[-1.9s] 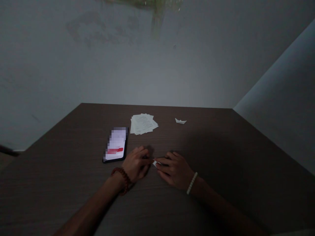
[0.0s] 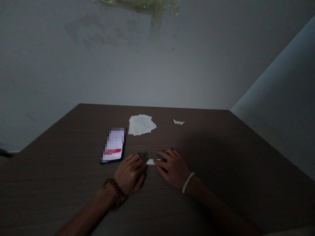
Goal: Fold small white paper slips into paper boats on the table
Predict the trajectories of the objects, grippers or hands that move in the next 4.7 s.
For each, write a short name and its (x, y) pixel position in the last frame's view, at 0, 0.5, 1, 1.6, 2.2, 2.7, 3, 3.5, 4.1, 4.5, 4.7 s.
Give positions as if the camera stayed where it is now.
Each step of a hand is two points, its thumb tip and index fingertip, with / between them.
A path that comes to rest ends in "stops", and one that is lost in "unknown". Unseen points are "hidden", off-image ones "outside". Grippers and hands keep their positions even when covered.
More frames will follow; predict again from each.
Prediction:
small white folded paper boat: (152, 162) (154, 161) (152, 161) (155, 159) (154, 159) (156, 160) (156, 160) (156, 159) (156, 160) (158, 158) (159, 156)
left hand: (142, 172)/(147, 169) (143, 172)/(152, 162) (142, 174)/(148, 170) (144, 175)/(152, 167) (145, 178)/(152, 169) (154, 168)/(156, 168) (155, 167)/(156, 164) (155, 167)/(155, 165) (156, 168)/(155, 165) (153, 165)/(157, 161) (153, 161)/(158, 158)
right hand: (158, 167)/(153, 163) (158, 169)/(153, 161) (157, 167)/(154, 162) (158, 167)/(152, 160) (163, 163)/(158, 157) (161, 163)/(155, 157) (161, 162)/(156, 157) (163, 160)/(159, 155) stops

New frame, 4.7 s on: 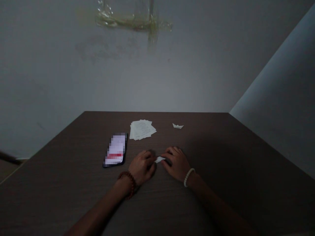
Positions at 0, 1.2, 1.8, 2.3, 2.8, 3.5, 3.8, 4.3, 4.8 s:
small white folded paper boat: (159, 159) (154, 155) (155, 155) (154, 155) (152, 168) (154, 162) (154, 161) (155, 163) (156, 157)
left hand: (153, 164)/(158, 161) (148, 155)/(150, 154) (149, 156)/(151, 155) (149, 156)/(151, 155) (150, 157)/(152, 157) (151, 164)/(153, 163) (151, 161)/(152, 163) (153, 161)/(153, 164) (151, 159)/(151, 159)
right hand: (163, 161)/(161, 157) (158, 157)/(158, 156) (158, 157)/(157, 155) (160, 153)/(156, 153) (160, 154)/(155, 156) (159, 156)/(157, 156) (157, 158)/(156, 157) (158, 160)/(156, 160) (162, 155)/(160, 154)

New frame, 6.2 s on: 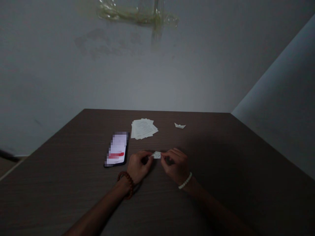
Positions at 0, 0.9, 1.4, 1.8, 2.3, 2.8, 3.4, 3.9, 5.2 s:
left hand: (153, 157)/(154, 157) (149, 154)/(149, 159) (149, 157)/(147, 162) (150, 157)/(147, 163) (153, 157)/(152, 160) (153, 158)/(152, 162) (153, 158)/(151, 165) (152, 156)/(149, 164) (149, 154)/(150, 151)
right hand: (163, 156)/(162, 159) (162, 158)/(160, 158) (162, 156)/(163, 160) (162, 156)/(163, 161) (160, 156)/(160, 158) (158, 158)/(159, 163) (159, 157)/(159, 161) (158, 160)/(158, 158) (161, 156)/(160, 158)

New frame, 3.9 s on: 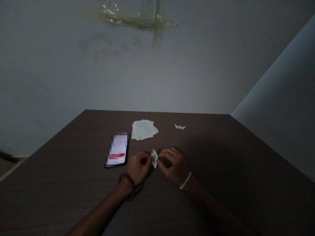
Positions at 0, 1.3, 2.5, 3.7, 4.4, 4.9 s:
small white folded paper boat: (155, 158) (153, 155) (157, 157) (180, 134) (179, 133) hidden
left hand: (152, 157)/(150, 165) (150, 155)/(151, 152) (153, 161)/(156, 160) (151, 160)/(154, 160) (150, 161)/(153, 161) (146, 159)/(150, 156)
right hand: (159, 161)/(158, 159) (162, 157)/(160, 159) (164, 156)/(161, 158) (185, 133)/(184, 134) (187, 131)/(184, 132) (171, 132)/(170, 132)

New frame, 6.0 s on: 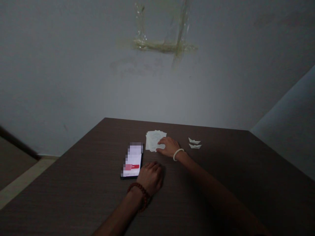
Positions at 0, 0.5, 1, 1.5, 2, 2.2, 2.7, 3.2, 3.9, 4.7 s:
white printed paper slip: (157, 140) (157, 140) (157, 141) (162, 143) (171, 165) (171, 169) (177, 183) (176, 184) (178, 187) (173, 184)
left hand: (161, 174)/(161, 175) (160, 175)/(161, 175) (160, 175)/(161, 175) (160, 174)/(161, 175) (161, 169)/(163, 167) (163, 169)/(162, 168) (166, 176)/(168, 170) (166, 176)/(169, 166) (164, 171)/(165, 172) (164, 168)/(165, 169)
right hand: (157, 149)/(159, 144) (157, 149)/(158, 144) (158, 147)/(158, 147) (166, 151)/(166, 153) (174, 181)/(173, 185) (171, 186)/(172, 191) (181, 170)/(178, 163) (180, 173)/(179, 170) (180, 170)/(179, 169) (180, 169)/(180, 170)

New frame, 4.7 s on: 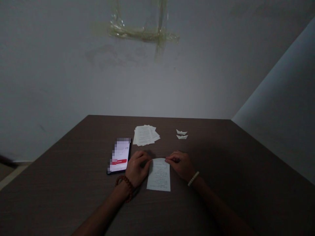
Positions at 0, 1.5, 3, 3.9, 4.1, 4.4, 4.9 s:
white printed paper slip: (159, 174) (164, 173) (162, 161) (167, 165) stops
left hand: (150, 160)/(151, 161) (158, 178)/(162, 167) (154, 162)/(154, 163) (160, 175)/(161, 168) (157, 165)/(156, 164) (162, 168)/(162, 171) (160, 166)/(160, 172)
right hand: (166, 160)/(166, 161) (166, 168)/(164, 165) (165, 164)/(166, 155) (165, 160)/(168, 147) (165, 161)/(169, 146) (165, 159)/(171, 145) (165, 157)/(170, 147)

